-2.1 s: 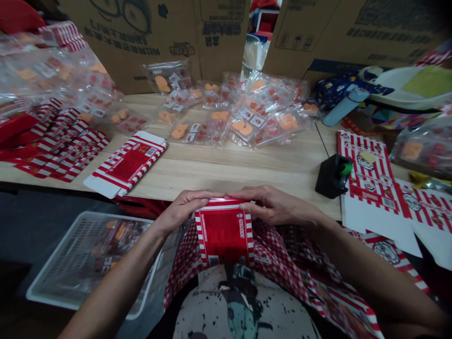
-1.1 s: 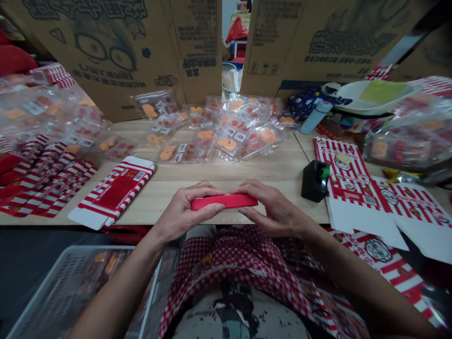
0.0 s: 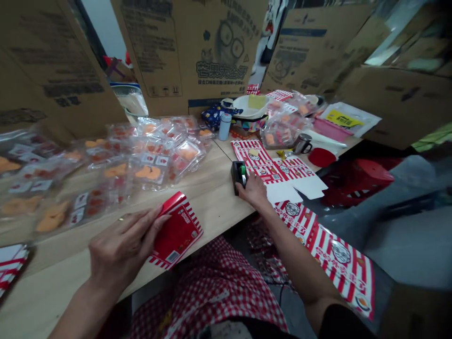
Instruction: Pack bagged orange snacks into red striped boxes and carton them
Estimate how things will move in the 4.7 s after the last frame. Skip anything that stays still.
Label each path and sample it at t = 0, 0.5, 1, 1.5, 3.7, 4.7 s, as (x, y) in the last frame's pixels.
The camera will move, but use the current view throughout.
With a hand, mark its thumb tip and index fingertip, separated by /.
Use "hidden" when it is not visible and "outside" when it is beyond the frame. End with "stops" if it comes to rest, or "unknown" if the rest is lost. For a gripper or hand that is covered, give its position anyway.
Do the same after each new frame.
red striped box: (173, 231) (174, 208) (182, 214) (168, 224) hidden hidden
red striped box: (8, 266) (8, 266) (8, 266) (8, 266) (8, 266) outside
black tape dispenser: (239, 176) (231, 181) stops
left hand: (156, 221)/(163, 208) (157, 201)/(162, 196) (167, 212)/(171, 207) (155, 221)/(168, 211) unknown
right hand: (237, 184)/(245, 175) (242, 183)/(243, 186) (240, 185)/(245, 186) (222, 207)/(221, 206) (193, 234)/(191, 226) (101, 255)/(86, 237)

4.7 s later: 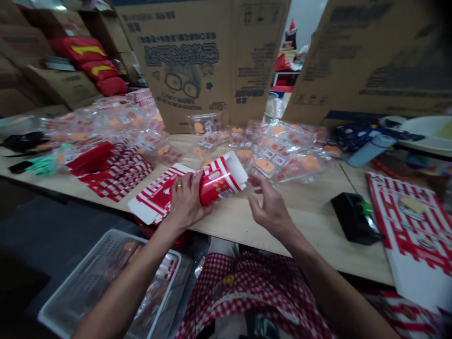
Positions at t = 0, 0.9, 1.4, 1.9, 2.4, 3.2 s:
red striped box: (215, 181) (272, 202) (275, 203) (265, 200) (259, 240) (267, 255)
left hand: (210, 203)/(199, 173) (261, 202)/(264, 199) (264, 202)/(264, 212) (252, 206)/(253, 209) (245, 197)/(244, 191) (260, 215)/(254, 216)
right hand: (251, 199)/(248, 183) (302, 179)/(280, 181) unknown

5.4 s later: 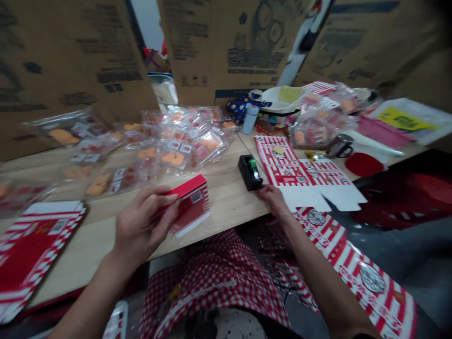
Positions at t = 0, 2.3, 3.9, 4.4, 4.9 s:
red striped box: (188, 205) (140, 215) (140, 215) (146, 217) (148, 220)
small yellow snack piece: (278, 149) (266, 147) hidden (277, 156) (275, 167)
right hand: (260, 189)/(266, 194) (270, 151)/(268, 150) unknown

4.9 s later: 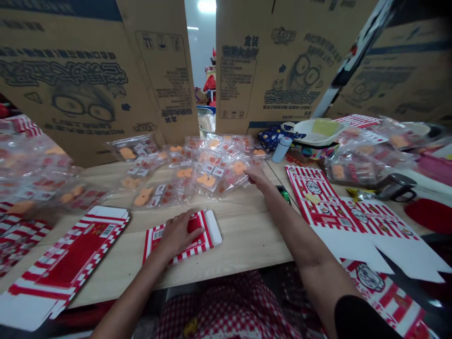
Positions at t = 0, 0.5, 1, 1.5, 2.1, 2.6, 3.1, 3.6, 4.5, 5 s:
red striped box: (182, 237) (185, 268) (190, 268) (205, 272) (207, 305) (206, 315) (211, 311) (211, 315) (217, 321) (215, 318)
clear bag of orange snacks: (234, 173) (252, 173) (229, 197) (240, 179) (224, 199) (221, 201) (217, 204) (210, 213) stops
left hand: (199, 227)/(193, 212) (189, 225)/(188, 222) (172, 231)/(172, 232) (195, 223)/(196, 229) (191, 239)/(189, 235) (190, 248)/(190, 247) (199, 243)/(192, 238) (199, 248)/(195, 233) (198, 249)/(192, 224) (205, 255)/(197, 229)
right hand: (244, 168)/(246, 171) (273, 166)/(275, 168) (243, 212)/(241, 203) (241, 180)/(242, 180) (230, 208)/(231, 201) (233, 217)/(229, 210) (218, 217)/(222, 215) (227, 235)/(231, 228) (233, 196)/(228, 167) (229, 193)/(225, 182)

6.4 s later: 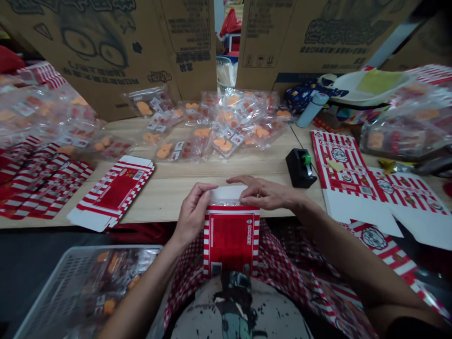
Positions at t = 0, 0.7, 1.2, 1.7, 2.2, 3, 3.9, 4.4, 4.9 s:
red striped box: (232, 237) (229, 237) (226, 232) (222, 232) (224, 234) (225, 236) (222, 237) (235, 172) (237, 172)
left hand: (210, 192)/(215, 191) (219, 212)/(209, 212) (211, 211)/(205, 200) (200, 207)/(191, 196) (210, 197)/(209, 184) (215, 203)/(218, 197) (217, 215)/(219, 208) (226, 176)/(236, 164) (236, 167)/(237, 162)
right hand: (241, 204)/(248, 212) (247, 208)/(248, 209) (245, 204)/(244, 202) (242, 200)/(241, 194) (241, 197)/(237, 182) (240, 200)/(238, 202) (241, 208)/(231, 211) (304, 175)/(305, 164) (309, 169)/(316, 171)

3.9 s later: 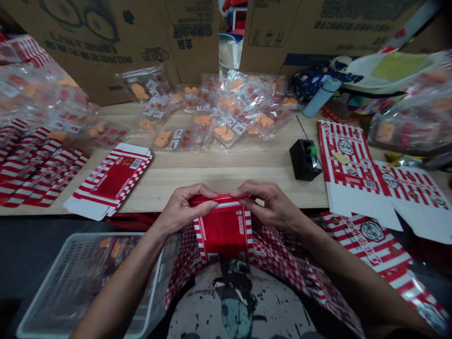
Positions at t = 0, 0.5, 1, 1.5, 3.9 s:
red striped box: (223, 228) (241, 162) (241, 161) (245, 160) outside
red striped box: (111, 180) (111, 180) (111, 180) (111, 180) (120, 181)
black tape dispenser: (305, 159) (313, 154) (311, 154) (310, 159) (310, 159)
left hand: (219, 206)/(221, 199) (230, 166)/(241, 153) (240, 157)/(242, 151) (238, 159)/(242, 161) (145, 187)/(120, 175)
right hand: (245, 200)/(234, 203) (311, 167)/(312, 155) (316, 161)/(323, 163) (308, 173)/(311, 175) (268, 165)/(269, 153)

